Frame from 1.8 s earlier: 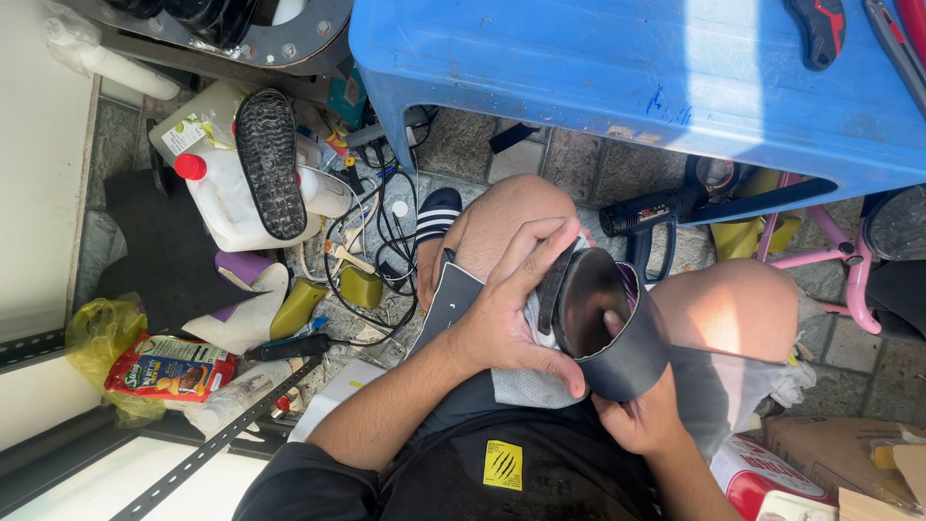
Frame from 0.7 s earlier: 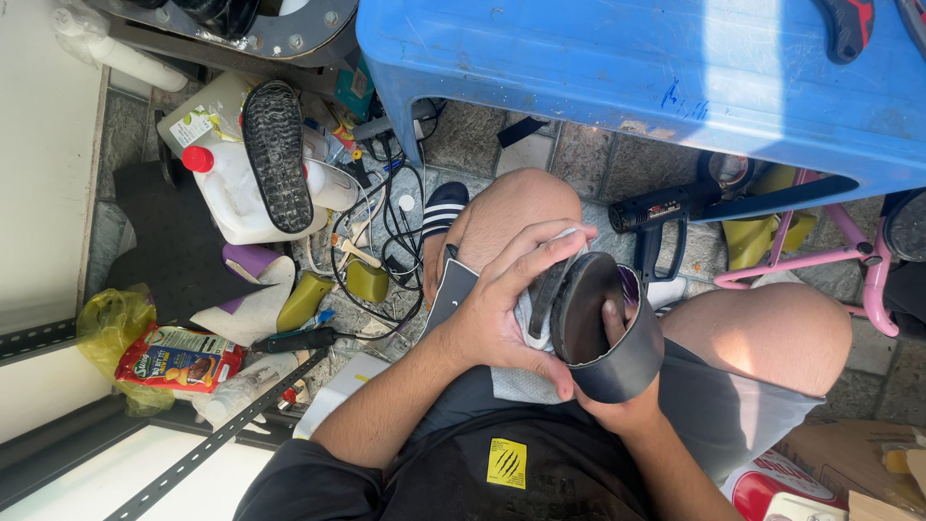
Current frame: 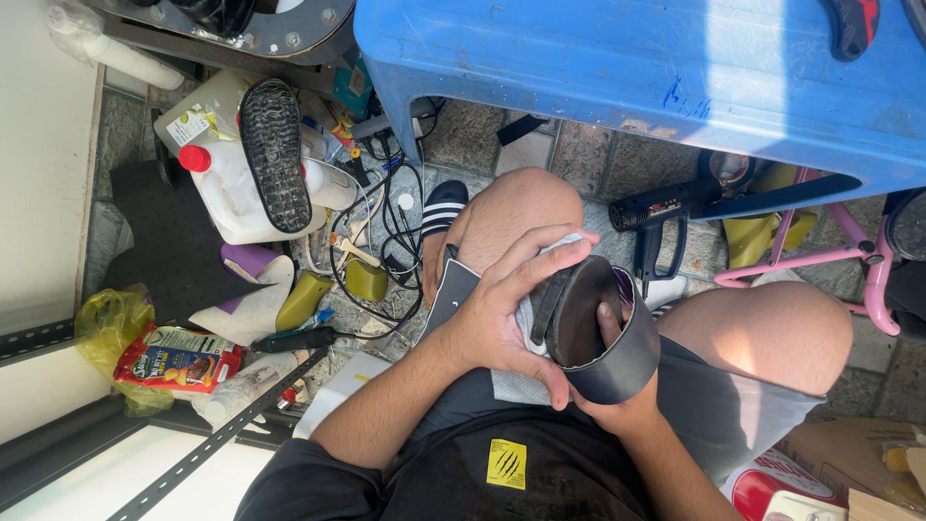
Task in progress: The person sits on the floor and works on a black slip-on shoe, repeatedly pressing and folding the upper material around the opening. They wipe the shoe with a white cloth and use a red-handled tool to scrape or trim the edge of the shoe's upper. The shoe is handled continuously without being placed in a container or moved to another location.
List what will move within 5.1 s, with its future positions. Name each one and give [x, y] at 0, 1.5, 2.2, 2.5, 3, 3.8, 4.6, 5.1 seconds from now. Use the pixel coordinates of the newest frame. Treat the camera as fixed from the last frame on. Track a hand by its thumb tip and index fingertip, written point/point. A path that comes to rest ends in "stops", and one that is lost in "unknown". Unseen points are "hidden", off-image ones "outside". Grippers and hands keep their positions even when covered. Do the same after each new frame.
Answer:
black slide sandal with navy strap: [603, 333] [589, 346] [585, 346] [598, 345] [651, 349] [691, 361] [770, 350] [758, 357]
white cloth: [527, 333] [519, 341] [612, 275] [533, 394] [567, 383] [606, 383] [681, 260] [687, 246]
black rubber sole: [547, 304] [536, 330] [536, 320] [562, 300] [646, 288] [706, 306] [796, 310] [790, 323]
left hand: [555, 415]/[579, 251] [580, 381]/[585, 275] [572, 319]/[586, 270] [594, 314]/[625, 275] [684, 319]/[709, 264] [739, 332]/[770, 291] [809, 358]/[861, 280] [796, 348]/[840, 308]
right hand: [558, 375]/[605, 307] [549, 382]/[585, 315] [552, 387]/[578, 316] [629, 405]/[617, 364] [691, 315]/[707, 270] [727, 333]/[750, 299] [808, 331]/[837, 297] [797, 328]/[817, 301]

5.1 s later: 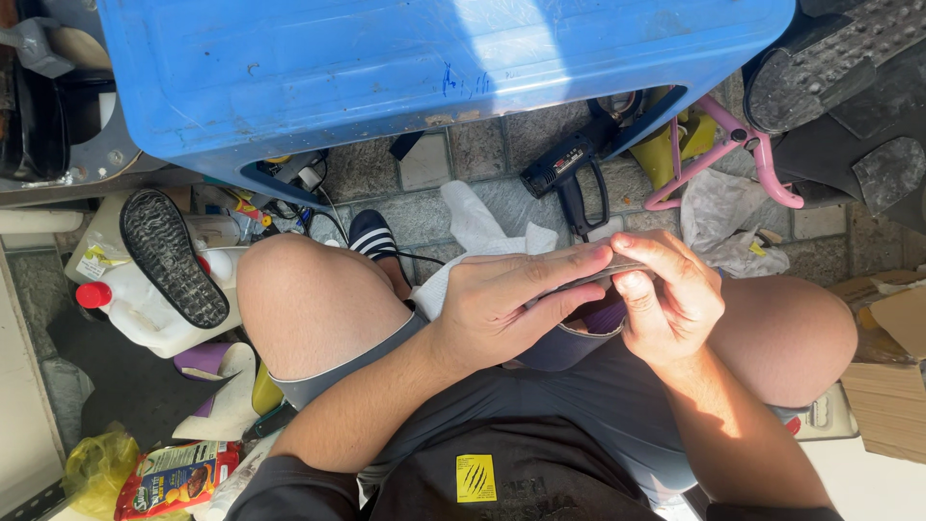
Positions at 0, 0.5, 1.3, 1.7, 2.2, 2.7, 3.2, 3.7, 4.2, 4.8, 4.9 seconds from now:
black slide sandal with navy strap: [579, 318] [579, 326] [549, 309] [507, 331] [478, 325] [476, 327] [488, 335] [492, 328] [512, 321] [525, 306] [567, 274]
white cloth: [477, 240] [475, 239] [435, 247] [387, 269] [428, 248] [367, 289] [404, 274] [401, 274] [403, 278] [383, 300] [540, 235]
black rubber sole: [593, 275] [588, 269] [579, 257] [535, 282] [504, 284] [485, 284] [499, 295] [515, 300] [526, 298] [559, 277] [601, 251]
left hand: [595, 300]/[601, 254] [593, 296]/[600, 252] [533, 288]/[530, 267] [486, 322]/[472, 309] [472, 311]/[468, 292] [462, 306]/[450, 297] [476, 327]/[465, 316] [522, 352]/[506, 294] [523, 350]/[517, 284] [544, 322]/[547, 284] [557, 297]/[556, 264]
right hand: [615, 272]/[623, 239] [616, 271]/[629, 245] [628, 285]/[641, 245] [617, 291]/[627, 264] [541, 287]/[549, 262] [529, 287]/[536, 268] [523, 295]/[537, 275] [533, 291]/[543, 275] [540, 290]/[553, 279] [569, 274]/[590, 247] [589, 258]/[620, 223]

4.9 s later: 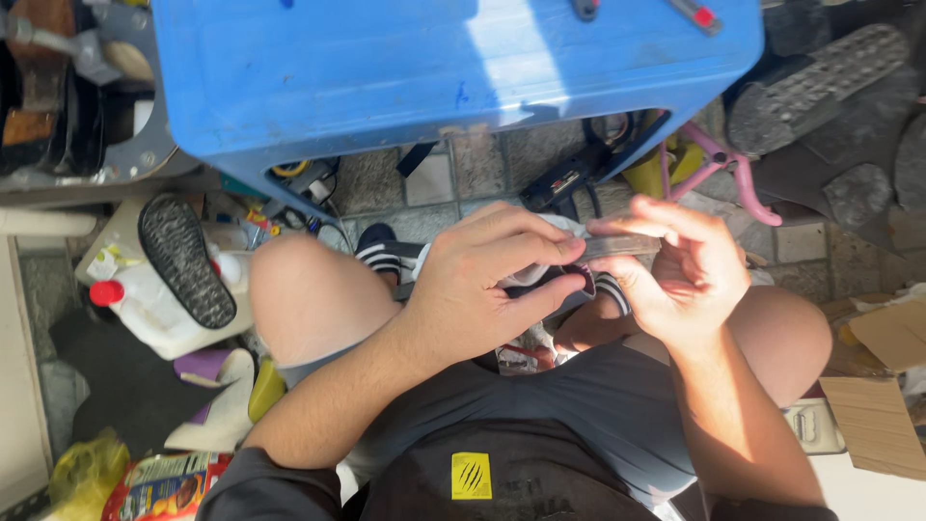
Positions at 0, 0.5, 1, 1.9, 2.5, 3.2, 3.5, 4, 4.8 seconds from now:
black slide sandal with navy strap: [582, 266] [622, 228] [599, 218] [490, 296] [478, 304] [472, 314] [478, 310] [470, 318] [473, 316]
white cloth: [557, 229] [510, 179] [496, 176] [392, 234] [454, 252] [388, 266] [386, 265] [374, 261] [375, 256]
black rubber sole: [615, 245] [633, 207] [603, 207] [492, 249] [466, 271] [453, 286] [448, 287] [456, 291] [455, 294]
left hand: [573, 286]/[573, 253] [612, 226]/[607, 209] [601, 234]/[569, 220] [473, 268]/[463, 257] [429, 304]/[413, 302] [407, 327]/[384, 326] [386, 335]/[374, 327] [428, 337]/[429, 270] [442, 337]/[433, 287]
right hand: [602, 254]/[632, 221] [646, 207]/[662, 197] [617, 212]/[637, 200] [518, 259]/[517, 228] [519, 265]/[520, 258] [520, 273]/[522, 263] [528, 268]/[532, 259] [516, 284]/[523, 271] [509, 278]/[495, 277]

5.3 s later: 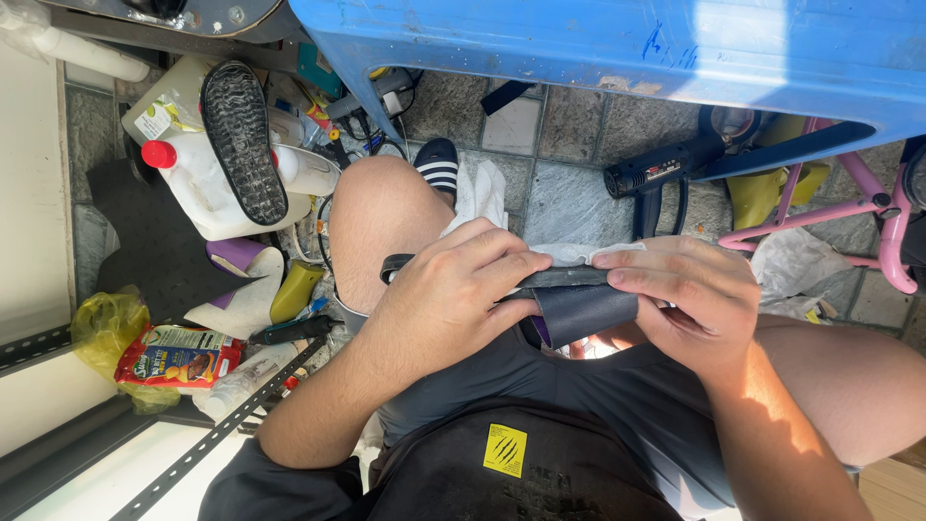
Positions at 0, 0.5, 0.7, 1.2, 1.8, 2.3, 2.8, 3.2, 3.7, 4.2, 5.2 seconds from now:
black slide sandal with navy strap: [579, 307] [576, 308] [576, 310] [578, 313] [588, 314] [576, 312] [562, 316] [559, 317] [566, 321] [565, 322] [562, 338]
white cloth: [483, 203] [481, 206] [481, 209] [487, 207] [493, 209] [495, 226] [484, 240] [484, 238] [497, 222] [495, 225] [503, 227]
black rubber sole: [564, 276] [568, 278] [570, 281] [568, 280] [586, 281] [544, 273] [515, 273] [506, 268] [542, 285] [544, 287] [535, 296]
left hand: [534, 315]/[546, 262] [535, 312]/[542, 271] [529, 309]/[545, 274] [536, 306]/[552, 273] [541, 314]/[558, 277] [502, 304]/[511, 285] [455, 301]/[457, 280] [466, 276]/[448, 259] [527, 323]/[519, 271] [522, 317]/[520, 275] [520, 329]/[513, 285]
right hand: [616, 279]/[618, 277] [623, 279]/[621, 285] [619, 286]/[619, 289] [625, 286]/[601, 270] [646, 297]/[626, 267] [630, 292]/[593, 268] [606, 298]/[589, 275] [604, 300]/[586, 276] [626, 302]/[591, 281] [611, 305]/[581, 282] [612, 340]/[529, 296]

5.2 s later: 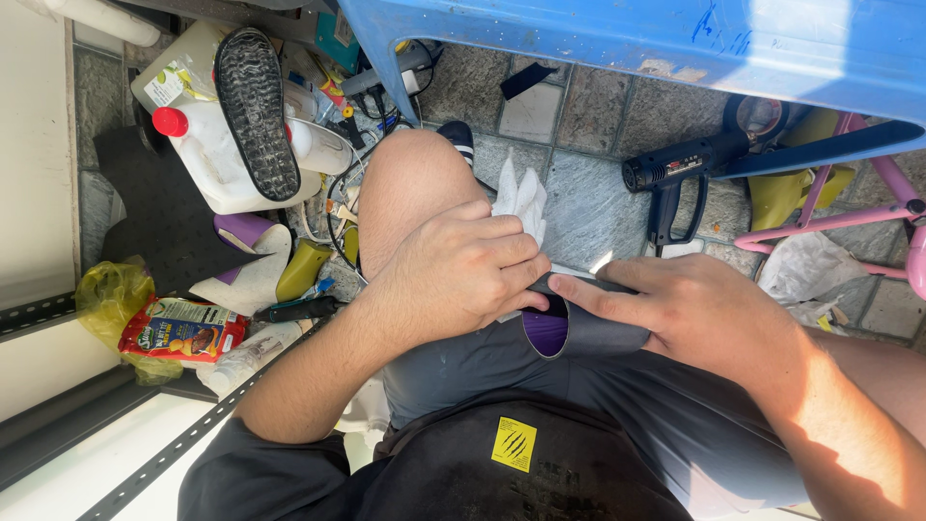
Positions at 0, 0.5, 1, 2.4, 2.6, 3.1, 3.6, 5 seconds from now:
black slide sandal with navy strap: [579, 324] [580, 323] [608, 302] [669, 288] [680, 289] [680, 283] [677, 276] [703, 260]
white cloth: [524, 210] [529, 221] [549, 226] [671, 229] [729, 228] [721, 220] [716, 202] [731, 191]
black rubber sole: [553, 281] [572, 274] [597, 266] [665, 245] [682, 241] [684, 233] [686, 219] [701, 210]
left hand: [537, 314]/[532, 268] [525, 301]/[534, 285] [538, 302]/[541, 272] [600, 282]/[615, 251] [602, 286]/[620, 249] [602, 280]/[613, 249] [601, 271]/[604, 242] [622, 258]/[656, 216]
right hand: [628, 329]/[547, 281] [631, 317]/[559, 275] [790, 321]/[806, 270] [722, 275]/[741, 251] [727, 260]/[801, 235] [746, 249]/[875, 219] [758, 238]/[855, 234] [780, 217]/[810, 191]

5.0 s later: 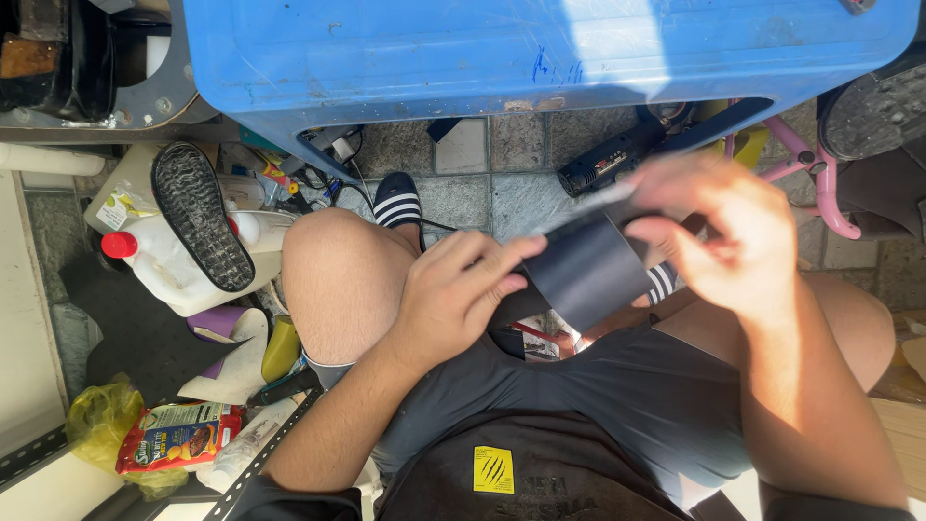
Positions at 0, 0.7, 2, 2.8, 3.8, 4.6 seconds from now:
black slide sandal with navy strap: [582, 272] [492, 257] [525, 302] [540, 303] [545, 332] [530, 332]
white cloth: [586, 207] [547, 308] [564, 361] [566, 368] [573, 381] [566, 373]
black rubber sole: [567, 229] [542, 197] [556, 269] [578, 280] [585, 291] [568, 288]
left hand: [521, 284]/[534, 241] [458, 316]/[401, 170] [565, 320]/[559, 216] [583, 334]/[580, 232] [583, 304]/[609, 273] [560, 302]/[560, 271]
right hand: [630, 221]/[639, 196] [556, 272]/[562, 237] [569, 337]/[586, 281] [594, 284]/[598, 269] [591, 311]/[597, 289] [571, 312]/[578, 283]

